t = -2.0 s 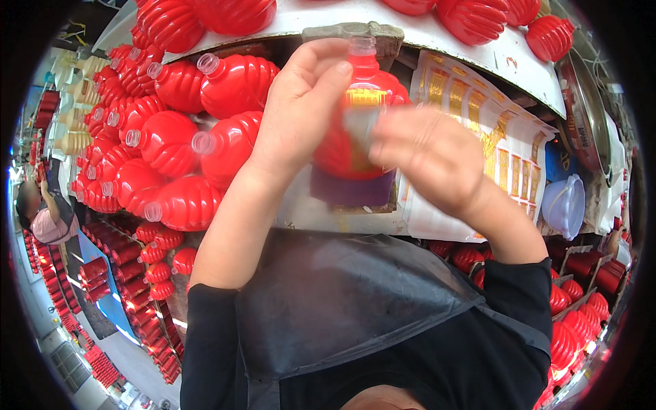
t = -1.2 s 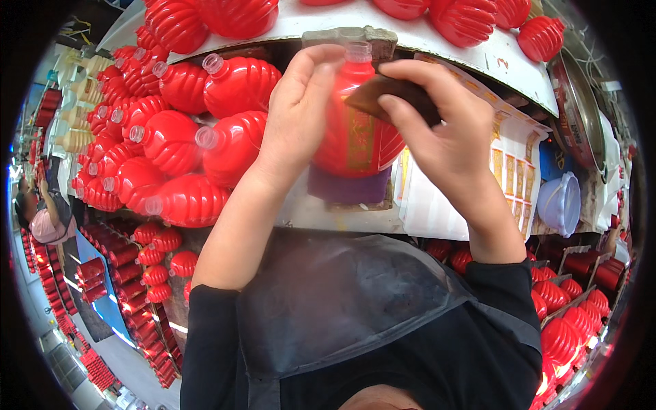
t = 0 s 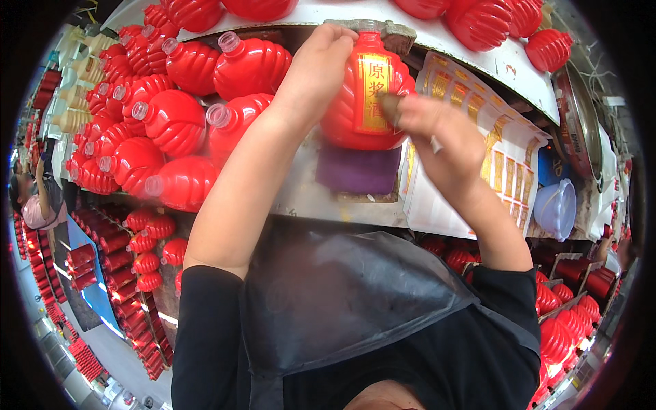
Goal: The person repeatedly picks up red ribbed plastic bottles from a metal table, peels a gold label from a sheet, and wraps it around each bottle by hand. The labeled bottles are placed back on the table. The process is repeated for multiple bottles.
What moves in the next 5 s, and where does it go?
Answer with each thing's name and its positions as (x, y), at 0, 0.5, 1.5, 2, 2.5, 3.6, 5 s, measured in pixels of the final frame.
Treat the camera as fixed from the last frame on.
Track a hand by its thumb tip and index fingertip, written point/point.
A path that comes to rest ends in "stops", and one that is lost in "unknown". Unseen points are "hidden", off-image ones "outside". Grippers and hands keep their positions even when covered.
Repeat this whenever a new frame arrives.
red ribbed plastic bottle: (368, 94) (370, 88) (379, 113) (397, 141) (140, 297) (163, 306) (154, 301)
red ribbed plastic bottle: (238, 126) (238, 126) (238, 126) (238, 126) (238, 126) (238, 126) (265, 130)
flat brown scraper: (391, 108) (382, 139) (438, 90) (462, 102) (422, 27) hidden (320, 149)
left hand: (347, 38)/(356, 41) (339, 49)/(356, 44) (356, 69)/(364, 46) (410, 117)/(396, 107) (118, 295)/(124, 298) (150, 311)/(157, 317) (135, 236)/(131, 227)
right hand: (406, 123)/(403, 113) (381, 170)/(367, 160) (442, 85)/(451, 62) (467, 93)/(471, 74) (430, 8)/outside outside (267, 104)/(289, 86)

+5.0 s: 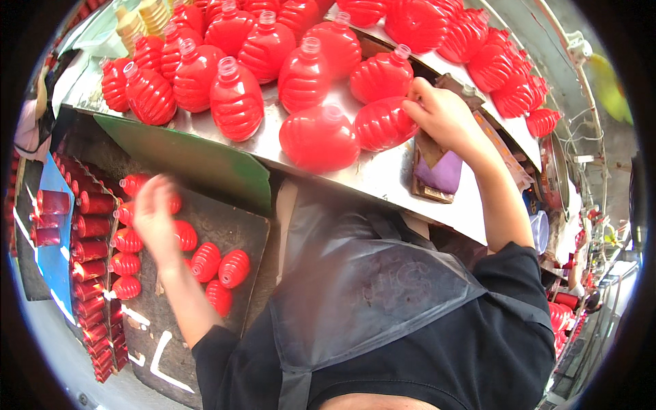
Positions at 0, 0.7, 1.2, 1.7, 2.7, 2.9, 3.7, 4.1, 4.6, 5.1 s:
red ribbed plastic bottle: (386, 123) (573, 184) (548, 179) (554, 176) (447, 134) (439, 131) (437, 127) (437, 127) (442, 131) (450, 135)
red ribbed plastic bottle: (320, 138) (348, 129) (335, 115) (379, 112) (367, 110) stops
flat brown scraper: (430, 149) hidden hidden hidden (491, 197) (475, 231) hidden hidden (508, 214) (501, 193)
gold label with Chinese characters: hidden (490, 225) (490, 225) (490, 225) hidden hidden (469, 210) (475, 205) (489, 184) (463, 129)
left hand: (162, 188)/(159, 176) (346, 96)/(341, 91) (338, 87)/(320, 63) (408, 136)/(421, 118) (458, 133)/(447, 96) (443, 113)/(434, 100) (457, 208)/(467, 201) (461, 208)/(475, 202) (452, 122)/(439, 95) (467, 116)/(448, 94)
right hand: (407, 105)/(418, 101) (581, 198)/(579, 199) (555, 185)/(556, 189) (566, 184)/(564, 186) (493, 165)/(491, 164) (483, 206)/(480, 198) (457, 230)/(465, 219) (458, 245)/(466, 230) (497, 180)/(492, 185) (472, 153)/(471, 140)

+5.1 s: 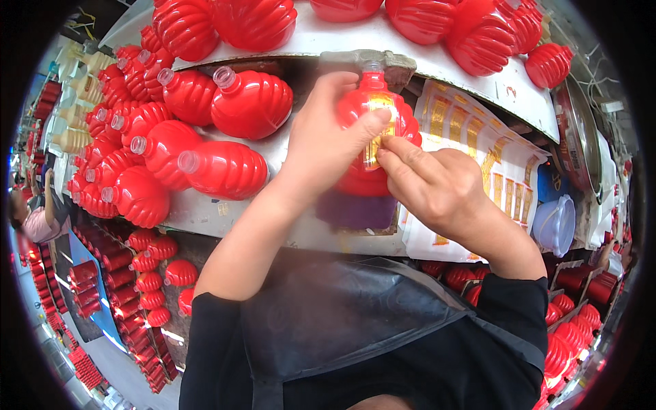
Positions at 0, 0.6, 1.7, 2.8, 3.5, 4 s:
flat brown scraper: (473, 215) (438, 181) (414, 168) (419, 235) (443, 142) (430, 120)
gold label with Chinese characters: (378, 133) (379, 135) (378, 141) (377, 150) (383, 134) (381, 133)
left hand: (378, 109)/(351, 79) (357, 129)/(326, 88) (375, 117)/(371, 86) (377, 152)/(376, 128) (351, 172)/(342, 166) (382, 157)/(341, 96)
right hand: (403, 168)/(389, 152) (414, 112)/(402, 93) (390, 113)/(382, 97) (390, 181)/(384, 127) (390, 94)/(393, 87) (395, 60)/(398, 57)

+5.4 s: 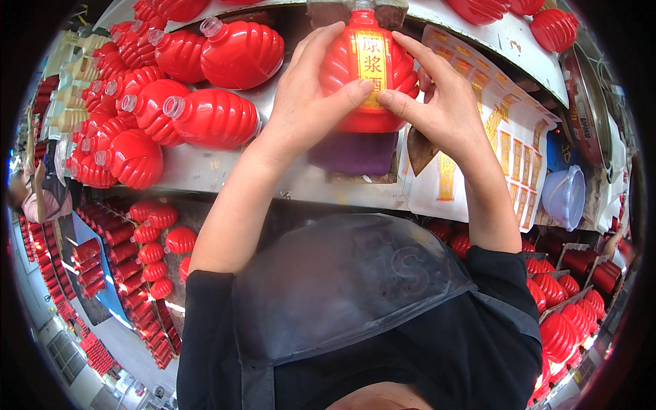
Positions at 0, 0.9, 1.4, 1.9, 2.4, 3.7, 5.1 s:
flat brown scraper: (421, 147) (423, 144) (422, 144) (423, 143) (407, 36) (436, 123) (409, 38)
gold label with Chinese characters: (371, 70) (369, 70) (370, 70) (370, 71) (372, 72) (368, 73) (376, 82)
left hand: (368, 87)/(337, 32) (368, 79)/(338, 31) (370, 82)/(339, 31) (371, 84)/(338, 32) (369, 84)/(339, 29) (368, 73)/(327, 14) (346, 32)/(351, 33)
right hand: (384, 94)/(397, 37) (385, 83)/(393, 31) (381, 88)/(394, 32) (384, 87)/(392, 33) (411, 37)/(402, 10) (427, 92)/(412, 78) (402, 70)/(394, 48)

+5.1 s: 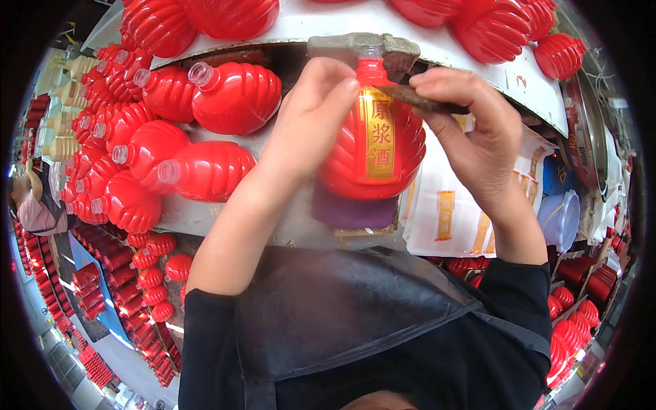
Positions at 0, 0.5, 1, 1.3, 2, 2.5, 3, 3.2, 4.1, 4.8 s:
red ribbed plastic bottle: (373, 138) (385, 162) (385, 178) (372, 154) (376, 152) (381, 171) (378, 184) (357, 219) (178, 347) (170, 330)
flat brown scraper: (420, 98) (414, 90) (404, 118) (390, 144) (420, 98) (445, 132) (466, 128) (464, 119) outside hidden
gold label with Chinese characters: (379, 135) (386, 167) (385, 189) (371, 139) (378, 143) (384, 164) (409, 171) (299, 261) (180, 343) hidden
left hand: (349, 80)/(354, 77) (355, 105)/(356, 76) (397, 151)/(366, 87) (357, 74)/(351, 73) (344, 78)/(348, 74) (353, 93)/(355, 73) (414, 127)/(399, 114) (381, 184)/(366, 170) (172, 354)/(176, 355) (168, 336)/(172, 338)
right hand: (409, 131)/(404, 115) (417, 93)/(410, 54) (409, 120)/(403, 84) (409, 166)/(404, 163) (417, 98)/(421, 63) (438, 120)/(447, 90) (472, 109)/(471, 85) (476, 101)/(474, 78) outside outside

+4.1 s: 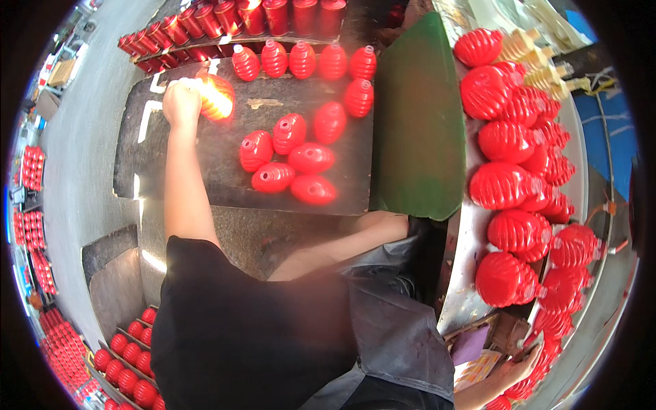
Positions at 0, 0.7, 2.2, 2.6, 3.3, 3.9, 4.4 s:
red ribbed plastic bottle: (213, 96) (214, 68) (224, 57) (224, 57) hidden hidden hidden
red ribbed plastic bottle: (504, 279) (504, 279) (504, 279) (504, 279) (501, 280) outside outside
red ribbed plastic bottle: (329, 122) (329, 122) (329, 122) (333, 123) (485, 266) (517, 303) (518, 304)
flat brown scraper: (528, 351) hidden hidden hidden (495, 299) hidden hidden
left hand: (197, 80)/(191, 86) (204, 63)/(198, 66) (266, 45)/(261, 39) (335, 123)/(335, 112) (477, 221)/(490, 218) (518, 274)/(525, 274) (530, 269)/(537, 268)
right hand: (538, 348)/(540, 341) (536, 352)/(536, 348) (508, 387)/(510, 383) (520, 381)/(517, 378) (519, 277)/(524, 280) outside outside

